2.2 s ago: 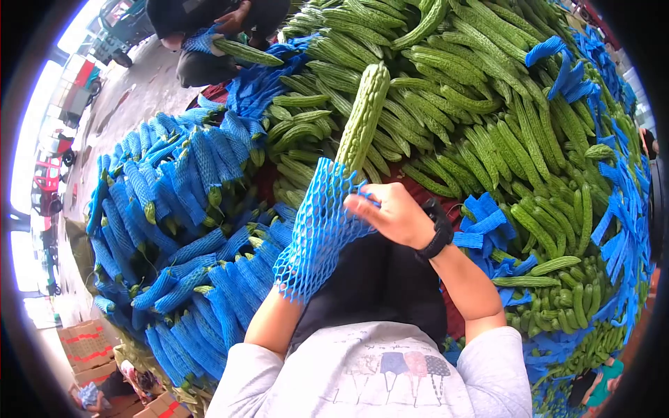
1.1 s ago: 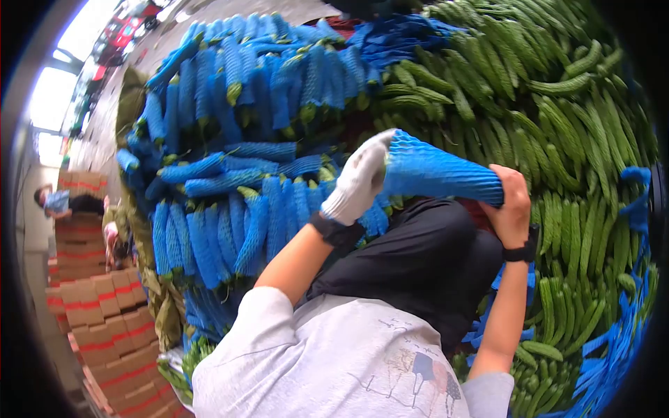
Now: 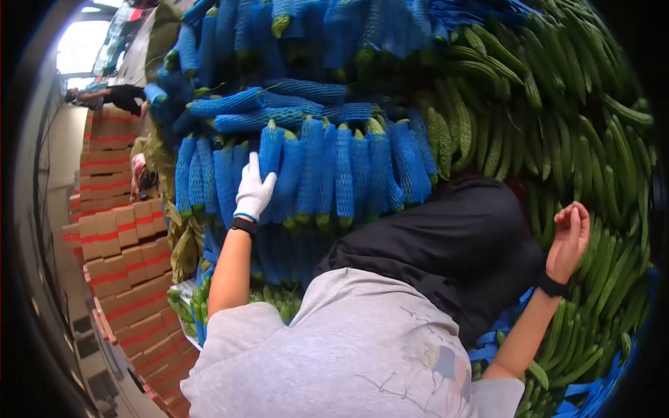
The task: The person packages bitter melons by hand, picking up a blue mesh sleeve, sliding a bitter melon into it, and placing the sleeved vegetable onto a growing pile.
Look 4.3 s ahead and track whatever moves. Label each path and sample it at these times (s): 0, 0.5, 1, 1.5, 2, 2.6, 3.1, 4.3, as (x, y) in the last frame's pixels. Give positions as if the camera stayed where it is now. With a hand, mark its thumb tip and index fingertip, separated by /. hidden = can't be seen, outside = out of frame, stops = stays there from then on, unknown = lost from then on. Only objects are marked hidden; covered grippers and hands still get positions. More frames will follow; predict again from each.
blue mesh sleeve: hidden (517, 241) (517, 241) (583, 206) (586, 231) (572, 231) (581, 213) (435, 143)
left hand: (273, 173)/(252, 152) (398, 144)/(400, 130) (436, 160)/(437, 152) (560, 177)/(561, 162) (567, 231)/(578, 209) (550, 218)/(558, 175) (532, 235)/(542, 229) (445, 112)/(455, 116)
right hand: (576, 212)/(573, 203) (531, 220)/(532, 219) (509, 245)/(516, 247) (567, 218)/(576, 210) (564, 242)/(566, 231) (583, 223)/(582, 217) (565, 195)/(569, 201) (521, 177)/(521, 176)

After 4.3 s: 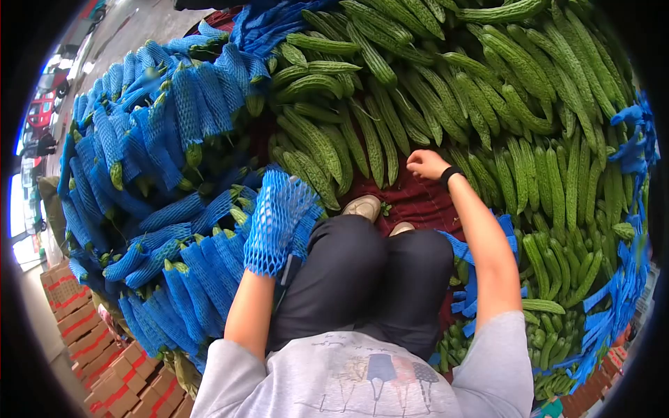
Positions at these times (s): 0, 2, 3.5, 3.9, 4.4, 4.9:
blue mesh sleeve: (276, 222) (536, 351) outside outside hidden hidden
green bitter melon: hidden (547, 331) outside outside hidden hidden
left hand: (270, 183)/(287, 173) (493, 361)/(514, 343) (499, 364)/(500, 350) (501, 352)/(500, 336) (480, 272)/(482, 246) (480, 235)/(477, 221)
right hand: (406, 167)/(407, 165) (571, 367)/(569, 370) outside outside (467, 299)/(466, 302) (475, 250)/(478, 258)

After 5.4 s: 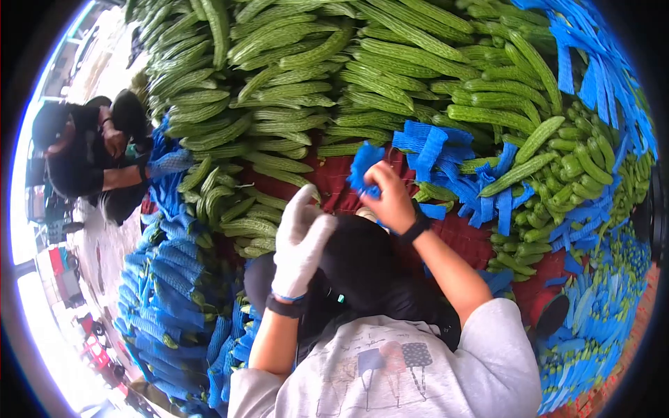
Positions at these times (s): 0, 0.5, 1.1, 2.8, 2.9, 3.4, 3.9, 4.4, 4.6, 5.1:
blue mesh sleeve: (366, 169) (272, 249) (251, 291) (198, 298) (221, 293) (235, 281) (222, 300) (228, 358) (229, 368) (204, 343)
green bitter melon: hidden hidden hidden (236, 196) (236, 196) (231, 194) (105, 293) (125, 380) (138, 386) (145, 407)
left hand: (323, 217)/(312, 191) (301, 264)/(281, 225) (258, 304)/(239, 269) (176, 297)/(172, 274) (221, 283)/(212, 268) (244, 278)/(237, 267) (234, 292)/(227, 280) (215, 328)/(205, 313) (224, 332)/(209, 324) (220, 343)/(203, 333)
right hand: (366, 193)/(371, 183) (309, 274)/(299, 250) (266, 283)/(263, 269) (256, 215)/(257, 210) (306, 200)/(308, 190) (280, 204)/(286, 204) (205, 264)/(206, 255) (205, 344)/(196, 330) (198, 364)/(186, 361) (162, 299)/(154, 301)

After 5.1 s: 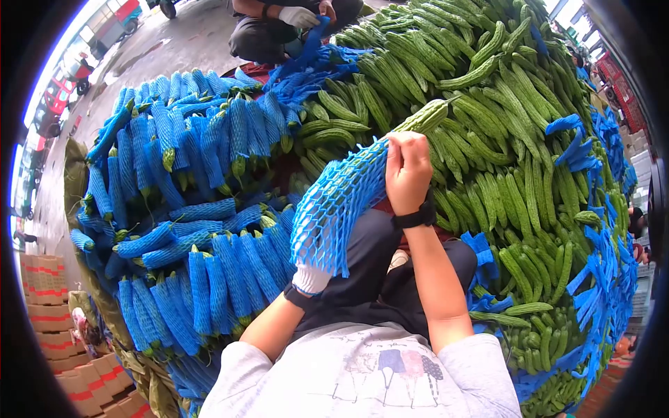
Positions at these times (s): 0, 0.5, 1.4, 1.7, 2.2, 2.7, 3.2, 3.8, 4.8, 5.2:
blue mesh sleeve: (337, 204) (343, 195) (189, 244) (160, 342) (239, 360) hidden hidden hidden hidden hidden
green bitter melon: (371, 162) (365, 150) (167, 265) (154, 345) (223, 358) hidden hidden hidden hidden hidden
bunch of blue mesh sleeves: hidden hidden hidden hidden hidden hidden (469, 253) (469, 253) (432, 264) (451, 248)
left hand: (334, 220)/(330, 196) (327, 219)/(330, 199) (172, 270)/(155, 237) (160, 336)/(149, 323) (252, 364)/(240, 368) (248, 353)/(238, 355) (276, 308)/(277, 319) (282, 275)/(281, 275) (270, 281)/(265, 283) (277, 274)/(275, 275)
right hand: (387, 143)/(390, 136) (385, 159)/(399, 170) (257, 254)/(237, 222) (269, 258)/(251, 239) (401, 176)/(396, 172) (418, 213)/(418, 212) (479, 255)/(481, 255) (431, 291)/(428, 303) (415, 295)/(420, 291) (433, 273)/(441, 263)

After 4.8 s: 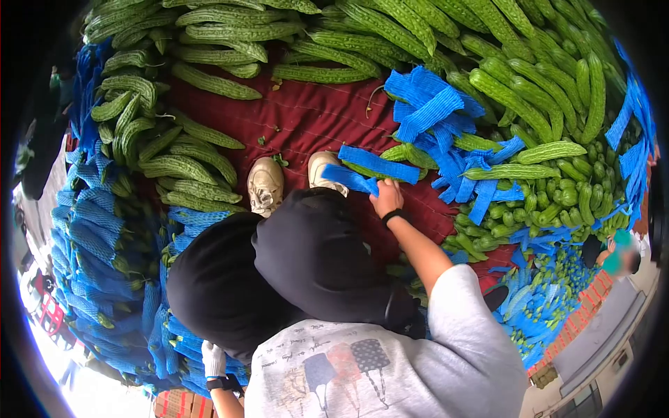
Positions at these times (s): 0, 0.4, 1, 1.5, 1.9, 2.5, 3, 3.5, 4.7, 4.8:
bunch of blue mesh sleeves: (355, 178) (362, 146) (344, 86) (339, 79) stops
blue mesh sleeve: hidden hidden hidden (342, 70) (135, 388) (115, 344) (105, 362) (119, 322) (128, 256) (120, 284)
green bitter melon: (216, 84) (216, 84) (216, 84) (216, 84) (216, 84) (216, 84) (216, 84) (216, 84) (181, 111) (150, 112)
left hand: (216, 337)/(217, 334) (213, 331)/(215, 326) (218, 329)/(220, 324) (159, 330)/(156, 318) (165, 397)/(136, 387) (118, 362)/(122, 353) (142, 370)/(131, 372) (127, 299)/(110, 285) (110, 235)/(119, 203) (98, 267)/(105, 216)
right hand: (373, 199)/(378, 188) (377, 163)/(380, 144) (362, 100)/(379, 77) (346, 82)/(347, 65) (153, 385)/(122, 388) (106, 318)/(105, 318) (106, 366)/(103, 361) (128, 321)/(112, 322) (185, 125)/(190, 131) (156, 132)/(161, 138)

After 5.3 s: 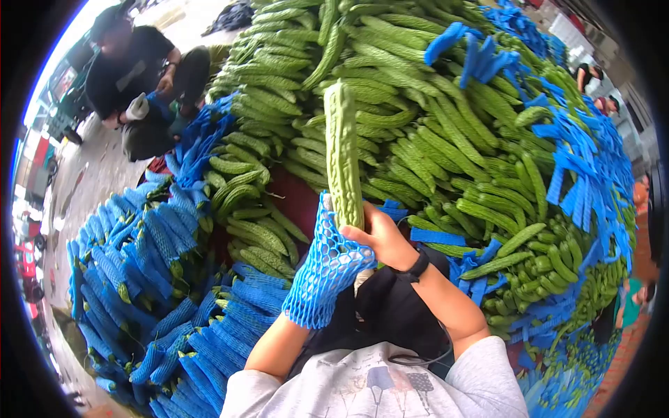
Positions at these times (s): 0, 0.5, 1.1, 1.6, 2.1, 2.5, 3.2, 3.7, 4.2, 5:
blue mesh sleeve: (324, 270) (373, 307) (428, 276) (452, 282) (456, 270) (455, 274) (458, 262) (447, 279) (454, 282) (480, 414)
green bitter melon: (344, 167) (436, 224) (461, 239) (478, 276) (471, 271) (476, 277) (468, 264) (466, 280) (462, 288) (490, 416)
left hand: (362, 253)/(342, 210) (415, 295)/(418, 267) (414, 300)/(427, 278) (416, 307)/(442, 301) (413, 310)/(433, 297) (420, 310)/(424, 275) (404, 297)/(405, 272) (398, 314)/(415, 309) (398, 318)/(411, 311) (461, 296)/(465, 282)
right hand: (344, 226)/(340, 209) (400, 297)/(408, 298) (486, 237)/(491, 236) (482, 268)/(490, 266) (498, 256)/(512, 248) (464, 287)/(475, 282) (509, 264)/(518, 257) (470, 277)/(487, 271) (520, 257)/(535, 250) (477, 407)/(478, 408)

